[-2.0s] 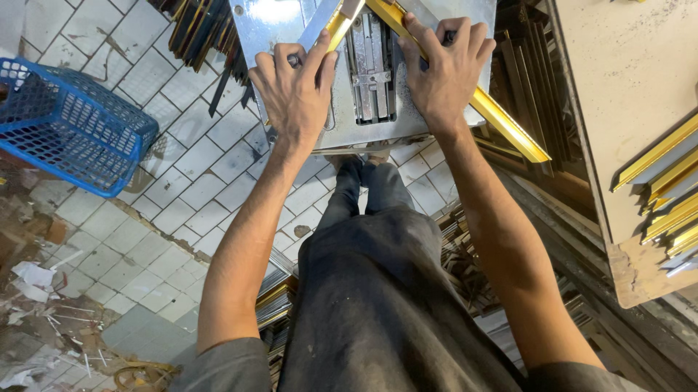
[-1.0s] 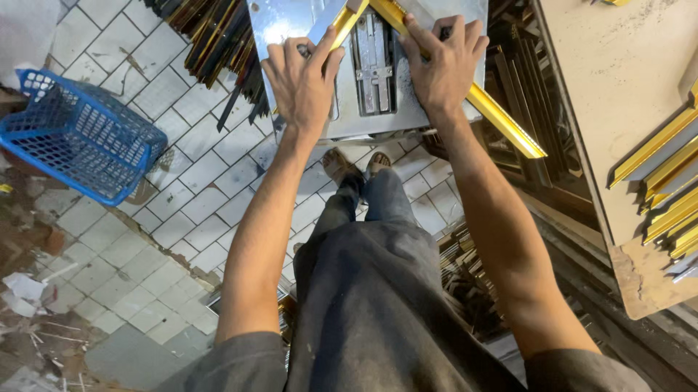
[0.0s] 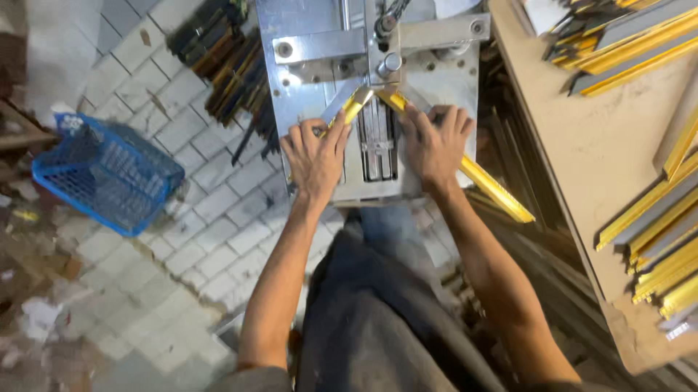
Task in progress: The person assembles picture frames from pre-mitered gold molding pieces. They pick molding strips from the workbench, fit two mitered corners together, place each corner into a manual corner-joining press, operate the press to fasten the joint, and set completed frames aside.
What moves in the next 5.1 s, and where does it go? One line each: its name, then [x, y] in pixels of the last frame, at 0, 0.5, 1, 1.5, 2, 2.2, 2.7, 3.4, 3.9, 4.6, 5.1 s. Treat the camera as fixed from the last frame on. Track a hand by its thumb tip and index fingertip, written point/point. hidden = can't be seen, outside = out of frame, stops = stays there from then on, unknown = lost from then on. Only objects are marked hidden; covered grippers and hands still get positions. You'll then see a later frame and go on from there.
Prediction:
short gold molding strip: [336, 125] [319, 198] [284, 253] [325, 254] [247, 315] [250, 315] [282, 278] [281, 277] [283, 271] [240, 237] [338, 162]
long gold molding strip: [456, 156] [430, 194] [369, 209] [480, 203] [345, 273] [289, 196] [306, 159] [303, 164] [304, 162] [309, 140] [400, 221]
L-shaped gold half frame: [682, 142] [682, 142] outside [655, 163] [444, 250] [400, 264] [393, 242] [398, 237] [391, 232] [350, 259] [270, 250]
left hand: [345, 131]/[340, 113] [349, 199]/[344, 183] [360, 196]/[354, 196] [430, 192]/[438, 175] [326, 254]/[303, 254] [290, 209]/[283, 190] [319, 160]/[322, 135] [348, 122]/[344, 105] [350, 120]/[346, 103] [278, 274]/[289, 273] [256, 181]/[256, 177]
right hand: [405, 121]/[410, 106] [444, 213]/[458, 184] [645, 98]/outside [473, 173]/[465, 170] [521, 166]/[524, 154] [438, 162]/[435, 138] [414, 120]/[413, 106] [410, 118]/[413, 106] [411, 116]/[418, 107] [384, 138]/[362, 116] [376, 245]/[378, 244]

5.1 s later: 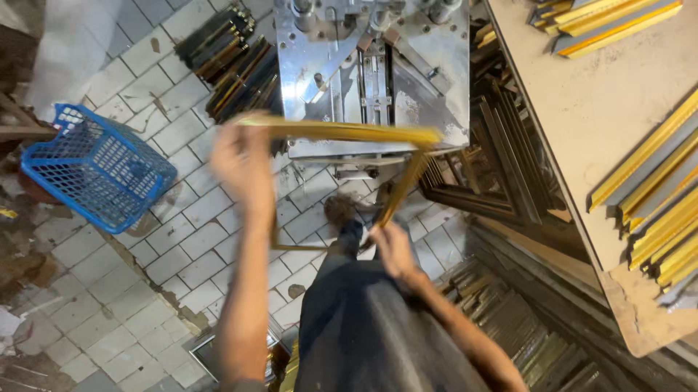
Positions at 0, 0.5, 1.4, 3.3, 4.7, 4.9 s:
short gold molding strip: [338, 133] [400, 121] [419, 88] hidden hidden hidden
long gold molding strip: [398, 194] [369, 231] [393, 200] hidden hidden hidden
L-shaped gold half frame: [270, 196] [280, 156] [291, 141] outside outside outside
bunch of short molding strips: [625, 5] [625, 5] [625, 5] [625, 5] [619, 86] [583, 90]
left hand: [260, 135]/[260, 134] [376, 75]/[361, 80] [350, 91]/[342, 72] [384, 124]/[372, 107] [377, 109]/[369, 99] [432, 98]/[429, 78]
right hand: [373, 227]/[375, 228] [413, 154]/[421, 138] [406, 91]/[409, 79] outside [578, 124]/[580, 102] [546, 140]/[538, 122]

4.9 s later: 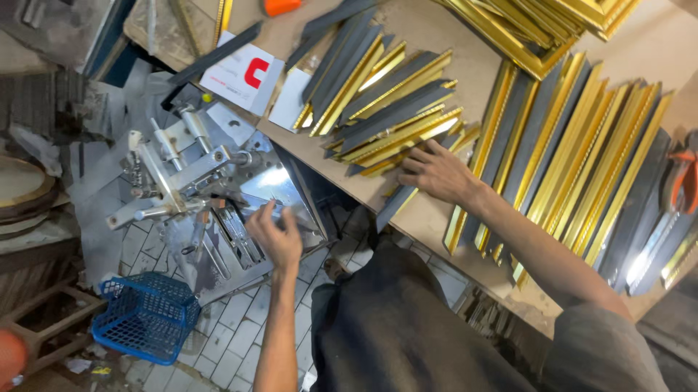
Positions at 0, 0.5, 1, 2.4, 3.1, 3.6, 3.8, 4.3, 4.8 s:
short gold molding strip: hidden hidden [420, 142] [219, 226] [226, 225] [220, 230] [217, 230] [227, 253] [395, 20]
long gold molding strip: hidden [579, 184] [585, 182] [313, 224] [306, 221] [307, 222] [307, 223] [314, 231] [456, 129]
bunch of short molding strips: [409, 142] [396, 122] [373, 96] stops
left hand: [289, 208]/[273, 201] [396, 159]/[404, 130] [404, 169]/[403, 136] [229, 240]/[221, 233] [236, 232]/[226, 221] [233, 234]/[224, 222] [233, 232]/[226, 221] [239, 257]/[233, 249] [368, 206]/[367, 185]
right hand: [416, 184]/[398, 175] [443, 201]/[443, 174] [533, 204]/[577, 193] [347, 240]/[333, 226] [277, 206]/[267, 195] [277, 209]/[274, 202] [278, 209]/[272, 198] [334, 247]/[316, 231] [479, 178]/[499, 159]

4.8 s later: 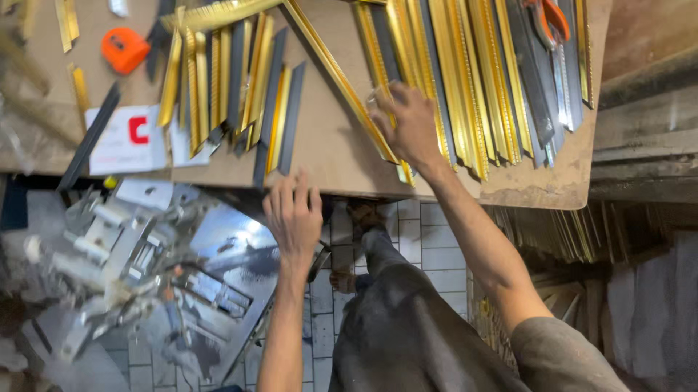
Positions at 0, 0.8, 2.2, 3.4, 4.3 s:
short gold molding strip: [224, 13] hidden hidden hidden [318, 105]
long gold molding strip: [340, 82] [344, 100] hidden [323, 76] [333, 257]
short gold molding strip: [278, 120] [251, 257] [182, 306] outside outside
long gold molding strip: hidden [390, 84] [276, 227] [283, 307] [337, 351]
left hand: [310, 192]/[296, 173] [266, 279]/[247, 268] [206, 288]/[188, 284] [274, 314]/[268, 307] [297, 343]/[283, 348]
right hand: [388, 112]/[391, 85] [413, 153]/[409, 130] [231, 239]/[233, 230] [336, 165]/[342, 125] [329, 161]/[330, 140]

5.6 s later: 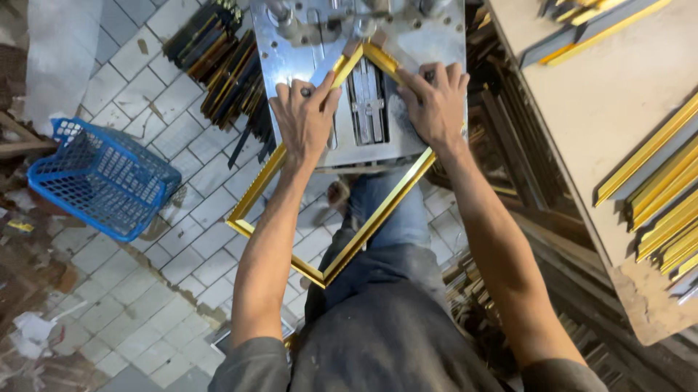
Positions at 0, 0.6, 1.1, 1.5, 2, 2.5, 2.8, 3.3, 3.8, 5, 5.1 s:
short gold molding strip: [409, 83] [408, 80] [411, 66] [412, 203] [247, 269] [286, 267] [272, 250] [272, 251] [274, 249] hidden hidden
long gold molding strip: [387, 207] [387, 206] [390, 196] [310, 252] [369, 239] [296, 159] [293, 138] [293, 138] [291, 137] outside outside
short gold molding strip: [276, 254] [273, 248] [284, 234] [198, 194] [406, 139] [414, 96] [408, 80] [407, 84] [408, 82] hidden hidden
long gold molding strip: [294, 136] [295, 138] [303, 118] [301, 141] [281, 171] [399, 214] [388, 203] [387, 206] [385, 203] hidden hidden
left hand: [339, 93]/[333, 73] [339, 89]/[334, 71] [328, 257]/[325, 252] [205, 251]/[214, 248] [372, 87]/[363, 80] [341, 114]/[331, 91] [341, 98]/[335, 79] [338, 96]/[332, 79] [334, 93]/[329, 76] [593, 47]/outside [591, 35]/outside
right hand: [400, 90]/[400, 69] [405, 87]/[407, 70] [410, 74]/[407, 52] [366, 142]/[371, 129] [358, 257]/[359, 264] [416, 108]/[405, 86] [401, 90]/[401, 71] [400, 91]/[402, 75] [399, 79]/[401, 64] unknown

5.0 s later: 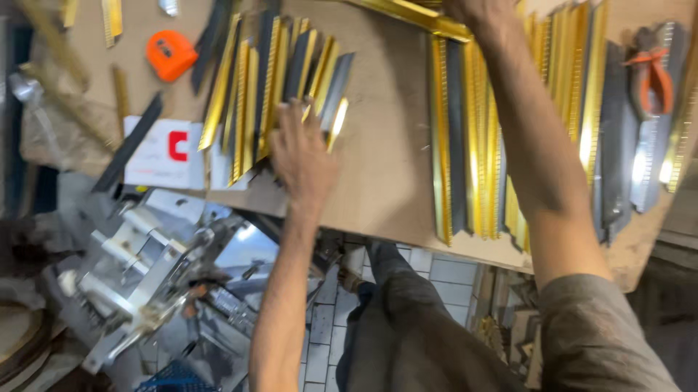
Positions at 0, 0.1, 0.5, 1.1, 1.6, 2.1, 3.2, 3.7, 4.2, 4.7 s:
long gold molding strip: [358, 50] outside stops
bundle of long molding strips: [513, 120] [513, 120] [498, 139] [490, 132] [492, 133] [498, 131] [475, 145] [450, 158] [441, 149] [440, 155]
bunch of short molding strips: [311, 93] [310, 95] [332, 114] [319, 111] [320, 125] stops
thin clear binding band: hidden hidden hidden hidden [585, 159] [582, 137] [548, 184] [592, 187] [563, 201] [606, 178]
left hand: [340, 140]/[314, 106] [336, 128]/[306, 95] [347, 143]/[332, 123] [303, 139]/[289, 133] [395, 182]/[392, 153] [418, 195]/[413, 154] [541, 194]/[578, 163] [489, 191]/[492, 152] [528, 214]/[529, 162] [504, 195]/[519, 156]

